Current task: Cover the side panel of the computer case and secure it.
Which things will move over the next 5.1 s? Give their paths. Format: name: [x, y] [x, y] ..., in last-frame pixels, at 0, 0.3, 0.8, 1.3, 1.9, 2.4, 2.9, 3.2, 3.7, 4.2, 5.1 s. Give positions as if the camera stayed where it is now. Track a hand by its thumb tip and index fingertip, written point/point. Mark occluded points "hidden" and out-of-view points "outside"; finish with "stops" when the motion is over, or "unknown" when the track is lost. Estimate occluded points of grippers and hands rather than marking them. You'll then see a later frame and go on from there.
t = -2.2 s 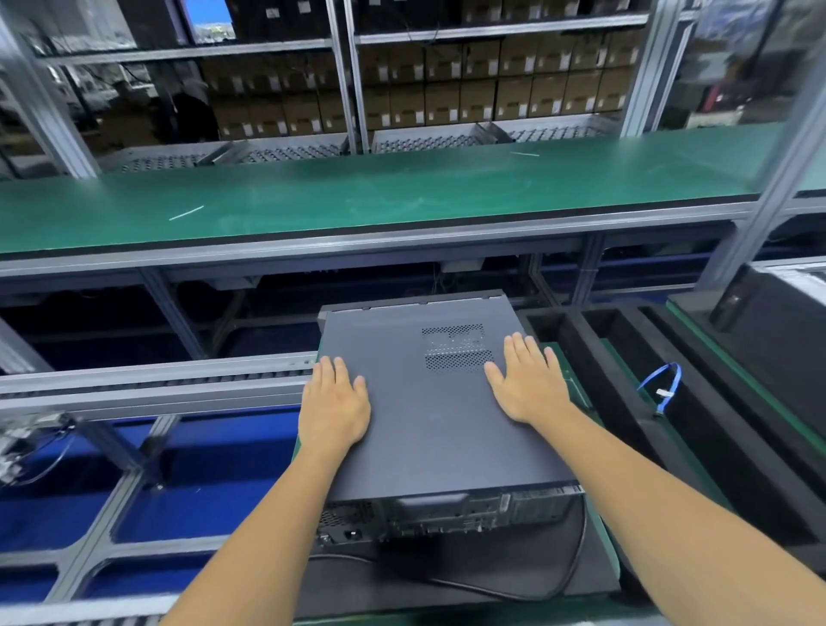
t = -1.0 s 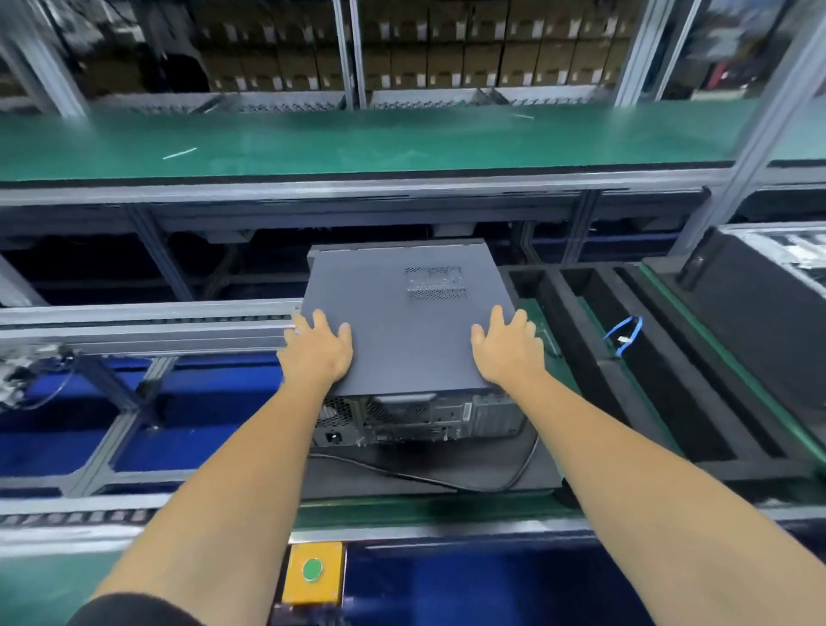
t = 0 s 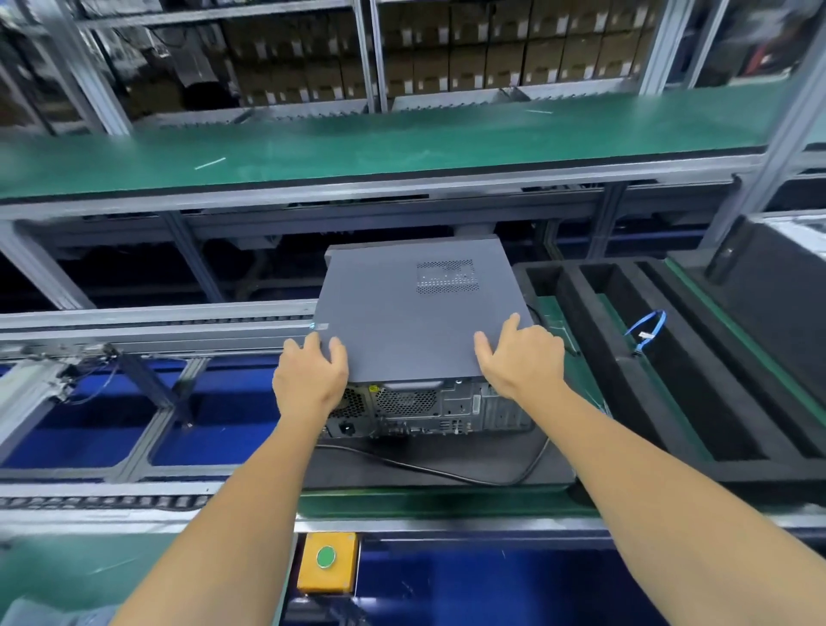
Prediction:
black corded electric screwdriver: hidden hidden hidden hidden hidden hidden hidden hidden hidden [526, 312] [529, 329]
left hand: [332, 335]/[320, 342] [347, 380]/[310, 335] [323, 381]/[309, 338] [328, 378]/[316, 351] [383, 353]/[366, 313] [427, 291]/[412, 270] [426, 248]/[420, 231] [427, 245]/[422, 230] [442, 253]/[437, 244] [584, 314]/[582, 313] [542, 335]/[520, 323]
right hand: [480, 332]/[518, 308] [485, 380]/[514, 328] [504, 381]/[515, 337] [507, 381]/[526, 347] [476, 346]/[499, 313] [452, 287]/[469, 264] [437, 249]/[449, 229] [438, 248]/[448, 230] [459, 263]/[471, 244] [617, 318]/[610, 321] [605, 337]/[615, 343]

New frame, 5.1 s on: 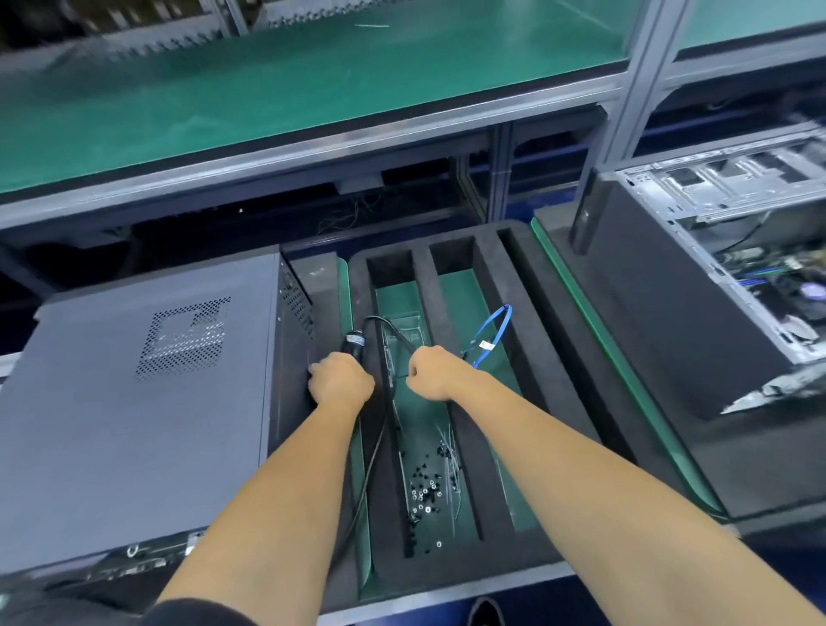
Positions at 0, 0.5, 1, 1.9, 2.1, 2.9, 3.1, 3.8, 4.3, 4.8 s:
black corded electric screwdriver: [350, 359] [387, 334] [488, 356] [408, 312] [393, 320] [439, 334] [463, 368] [467, 415] [467, 416] [447, 386]
left hand: [354, 375]/[329, 361] [420, 316]/[388, 311] [400, 408]/[401, 424] [360, 264]/[400, 290] [386, 308]/[400, 298] [360, 329]/[369, 339] [388, 383]/[391, 392] [435, 447]/[444, 444] [435, 448]/[444, 448] [392, 349]/[397, 349]
right hand: [419, 375]/[427, 386] [366, 352]/[359, 343] [466, 327]/[473, 349] [404, 354]/[396, 343] [380, 339]/[376, 339] [414, 310]/[418, 317] [437, 364]/[448, 361] [447, 418]/[456, 410] [449, 420]/[455, 411] [424, 396]/[425, 380]

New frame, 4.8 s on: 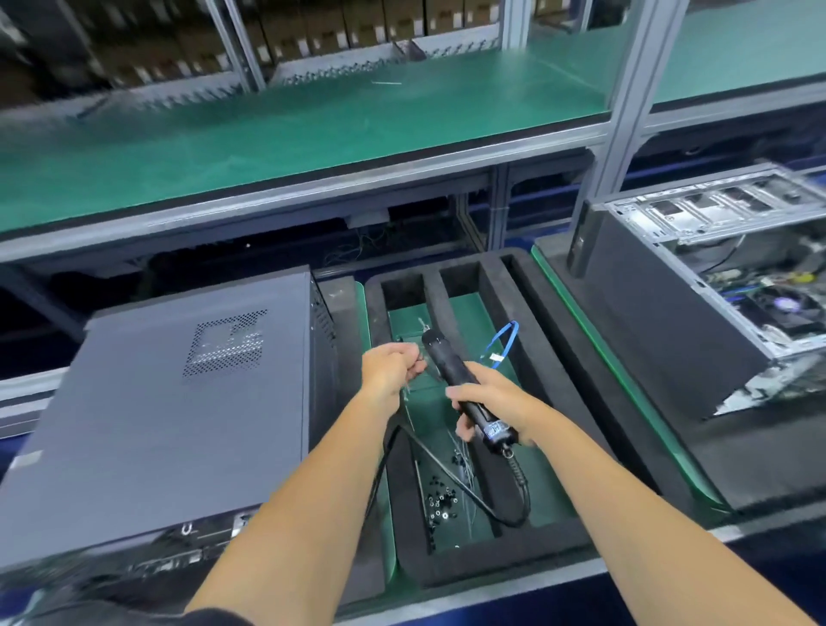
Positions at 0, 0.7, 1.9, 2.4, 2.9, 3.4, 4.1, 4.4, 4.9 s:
black corded electric screwdriver: [465, 386] [470, 424] [445, 412] [268, 546] outside outside outside outside outside
small screw: hidden hidden [386, 333] [227, 398] [199, 504] [242, 572] [261, 538] [283, 525] [282, 523]
left hand: [413, 355]/[418, 354] [449, 468]/[450, 451] [384, 344]/[387, 345] [233, 386]/[206, 419] [194, 486]/[196, 508] [239, 552]/[241, 569] [256, 533]/[264, 545] [277, 519]/[288, 531] [278, 519]/[291, 527]
right hand: [446, 393]/[445, 381] [469, 444]/[461, 408] [426, 418]/[423, 396] [218, 582]/[267, 492] outside outside outside outside outside

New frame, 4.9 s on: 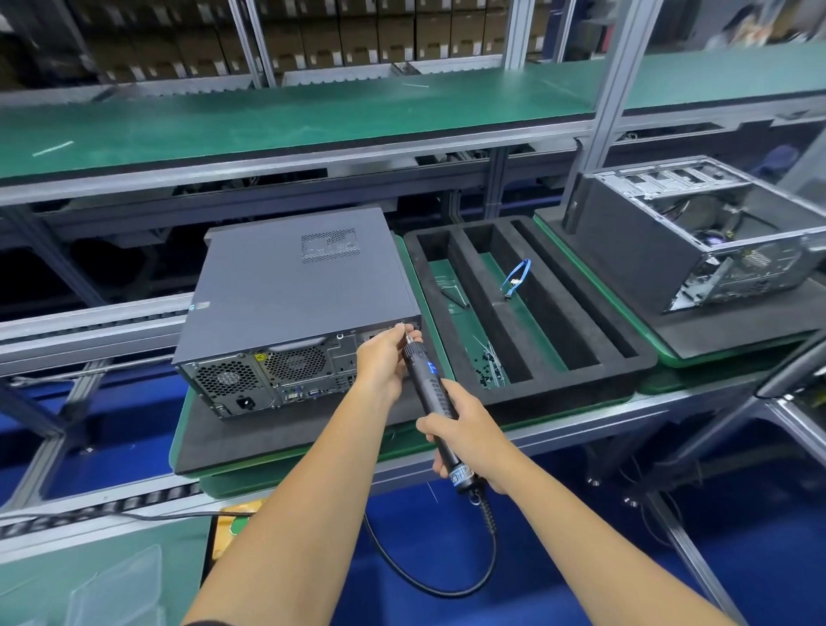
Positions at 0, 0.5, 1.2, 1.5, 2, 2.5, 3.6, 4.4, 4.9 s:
black corded electric screwdriver: [438, 408] [439, 408] [440, 406] [443, 402] [444, 406] [437, 406] [436, 402] [518, 332] [515, 321]
left hand: [404, 326]/[414, 329] [406, 326]/[415, 329] [404, 322]/[415, 324] [404, 322]/[415, 324] [407, 325]/[417, 327] [405, 325]/[414, 326] [415, 331]/[419, 333] [490, 287]/[498, 286] [497, 354]/[496, 358]
right hand: [417, 421]/[421, 388] [416, 419]/[425, 387] [420, 417]/[422, 386] [421, 416]/[423, 382] [422, 419]/[426, 381] [416, 415]/[420, 389] [410, 414]/[422, 400] [503, 345]/[504, 329] [509, 329]/[511, 320]

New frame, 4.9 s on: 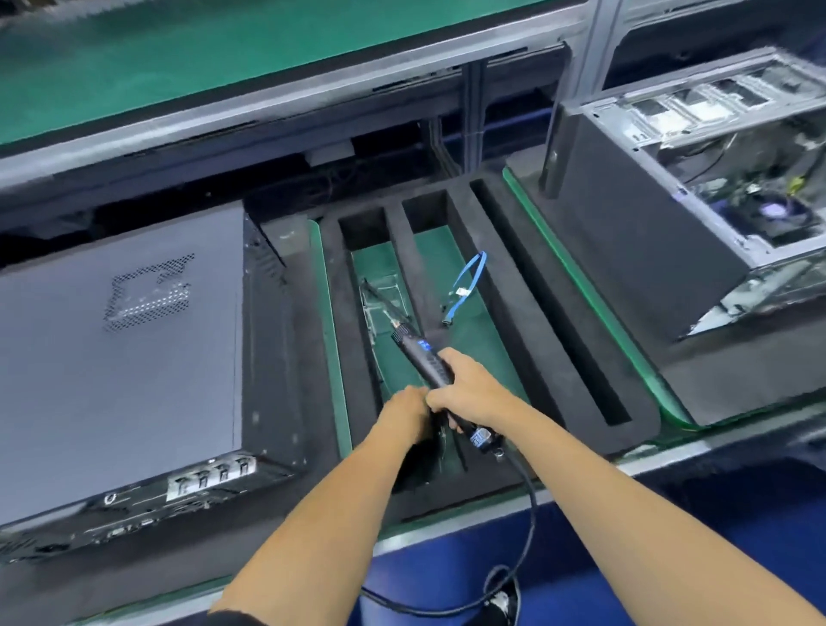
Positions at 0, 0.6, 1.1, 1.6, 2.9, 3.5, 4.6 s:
black corded electric screwdriver: [443, 385] [448, 382] [452, 386] [329, 412] outside outside outside
small screw: hidden hidden hidden [252, 292] outside outside outside
left hand: [431, 413]/[434, 412] [426, 405]/[434, 404] [376, 332]/[382, 334] [242, 271]/[249, 281] outside outside outside
right hand: [432, 401]/[439, 380] [438, 401]/[441, 377] [435, 406]/[435, 372] [308, 445]/[310, 388] outside outside outside

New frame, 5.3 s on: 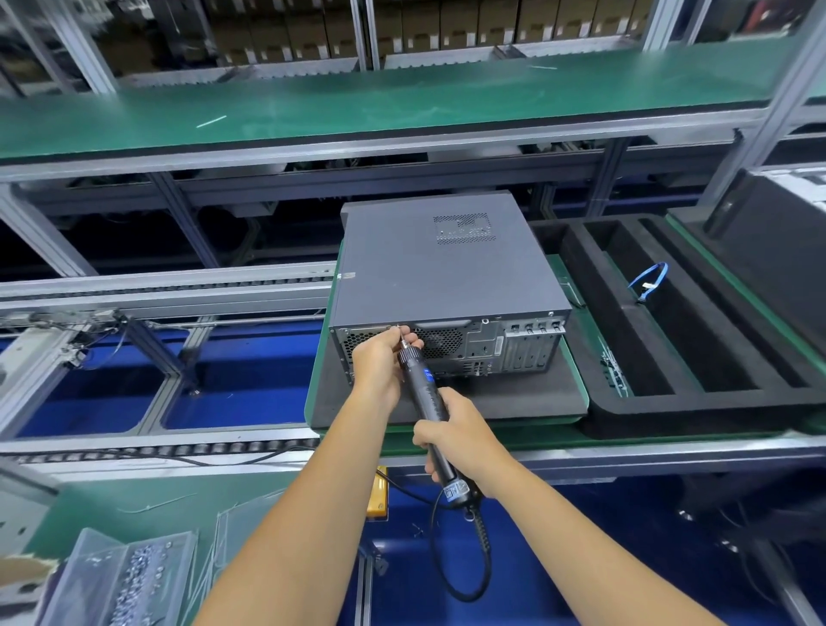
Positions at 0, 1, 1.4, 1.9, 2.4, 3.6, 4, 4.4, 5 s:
black corded electric screwdriver: [432, 421] [416, 419] [425, 418] [430, 416] [436, 423] [442, 418] stops
left hand: [398, 330]/[410, 330] [399, 329]/[406, 332] [402, 325]/[408, 331] [405, 327]/[407, 332] [403, 328]/[408, 332] [391, 318]/[393, 341] [402, 329]/[405, 331] stops
right hand: [413, 435]/[417, 410] [391, 427]/[404, 409] [402, 430]/[414, 410] [408, 429]/[417, 408] [415, 436]/[423, 414] [417, 424]/[427, 406] [420, 422]/[427, 403] stops

